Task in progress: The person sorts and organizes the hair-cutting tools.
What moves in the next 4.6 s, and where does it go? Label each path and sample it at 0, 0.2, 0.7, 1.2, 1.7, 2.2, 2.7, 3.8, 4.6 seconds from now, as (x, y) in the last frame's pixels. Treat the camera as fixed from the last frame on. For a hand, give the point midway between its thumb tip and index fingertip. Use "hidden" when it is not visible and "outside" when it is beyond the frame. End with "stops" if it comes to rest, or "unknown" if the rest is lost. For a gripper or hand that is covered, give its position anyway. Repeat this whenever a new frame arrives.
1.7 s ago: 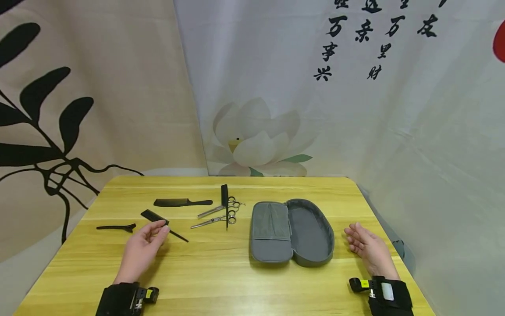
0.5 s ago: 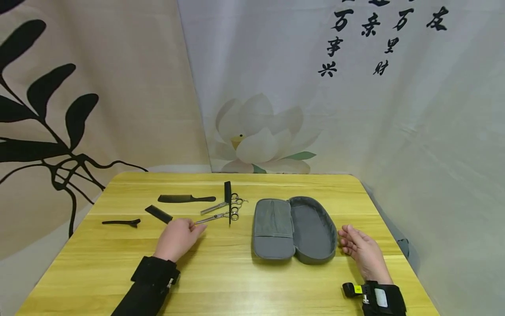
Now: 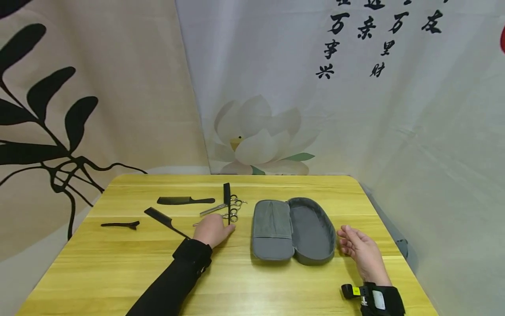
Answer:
black tail comb: (228, 202) (228, 202) (228, 202) (220, 199) (211, 185) (213, 185) (231, 191) (278, 224) (285, 231)
left hand: (224, 230) (225, 229) (224, 224) (218, 223) (212, 217) (217, 220) (229, 227) (254, 252) (259, 257)
right hand: (340, 225) (340, 225) (340, 221) (334, 217) (318, 216) (300, 221) (287, 223) (268, 237) (269, 237)

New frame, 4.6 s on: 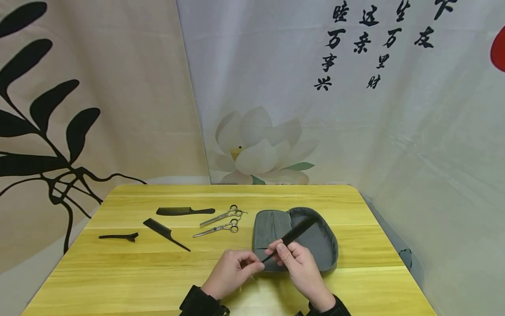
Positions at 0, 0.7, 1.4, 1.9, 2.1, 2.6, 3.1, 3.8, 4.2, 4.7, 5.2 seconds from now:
black tail comb: (287, 241) (284, 237) (287, 235) (295, 232) (303, 229) (312, 222) (316, 230) (306, 237) (305, 240) stops
left hand: (261, 267) (257, 262) (246, 253) (246, 254) (246, 254) (251, 258) (253, 264) stops
right hand: (271, 247) (277, 251) (283, 242) (293, 236) (301, 232) (313, 228) (315, 235) (308, 243) (306, 247) stops

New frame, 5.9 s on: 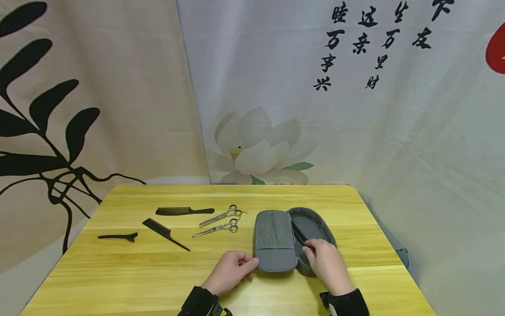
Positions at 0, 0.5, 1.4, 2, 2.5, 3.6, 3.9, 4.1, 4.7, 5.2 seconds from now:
black tail comb: (165, 233) (165, 233) (165, 233) (165, 233) (165, 233) (162, 233) (162, 237) (163, 239) (178, 230) (230, 222)
left hand: (254, 266) (254, 264) (250, 260) (229, 246) (177, 248) (164, 250) (156, 254) (156, 257) (173, 251) (234, 246)
right hand: (300, 247) (300, 245) (300, 244) (301, 242) (301, 240) (277, 252) (277, 252) (277, 252) (275, 252) (269, 256)

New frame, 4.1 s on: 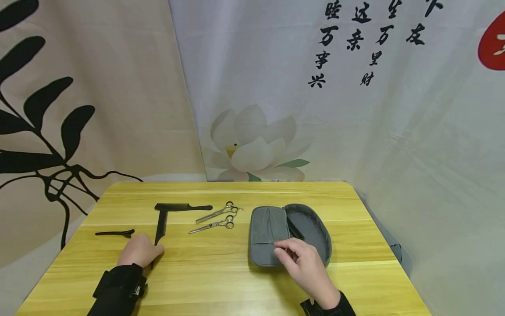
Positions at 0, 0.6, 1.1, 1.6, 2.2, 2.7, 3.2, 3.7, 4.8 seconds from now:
black tail comb: (159, 236) (174, 227) (224, 218) (242, 228) (241, 233) (241, 237) (258, 242) (294, 223) (314, 221)
left hand: (152, 253) (169, 248) (228, 242) (252, 250) (245, 241) (232, 234) (245, 241) (244, 242) (251, 249)
right hand: (271, 248) (269, 248) (263, 252) (255, 251) (261, 253) (264, 252) (265, 250) (295, 232) (309, 230)

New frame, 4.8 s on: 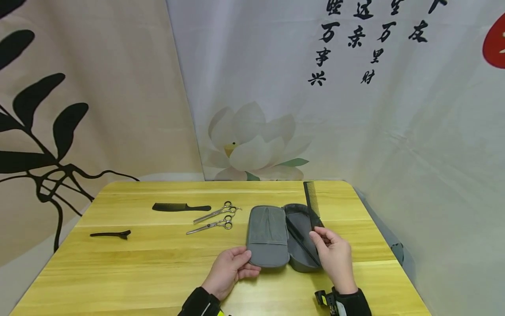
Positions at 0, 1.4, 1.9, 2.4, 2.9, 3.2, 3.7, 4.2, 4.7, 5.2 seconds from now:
black tail comb: (314, 221) (298, 227) (295, 234) stops
right hand: (308, 230) (298, 236) (295, 240) (292, 242) (292, 244) stops

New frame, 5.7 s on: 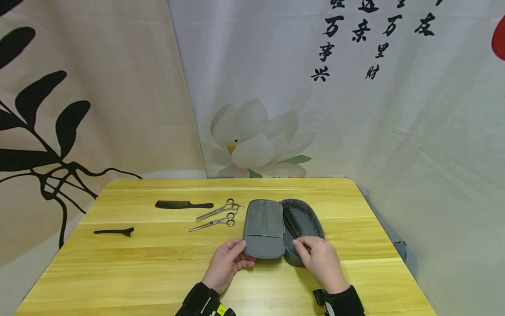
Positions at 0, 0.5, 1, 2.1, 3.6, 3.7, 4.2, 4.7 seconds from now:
black comb with wide handle: (184, 205) (184, 205) (184, 205) (181, 207) (233, 228) (237, 229) (240, 232) (251, 221)
left hand: (246, 242) (236, 237) (205, 230) (190, 209) (241, 231) (246, 235) (249, 234) (238, 227)
right hand: (291, 243) (292, 243) (291, 242) (269, 245) (257, 242) (255, 245) (260, 243) (270, 234)

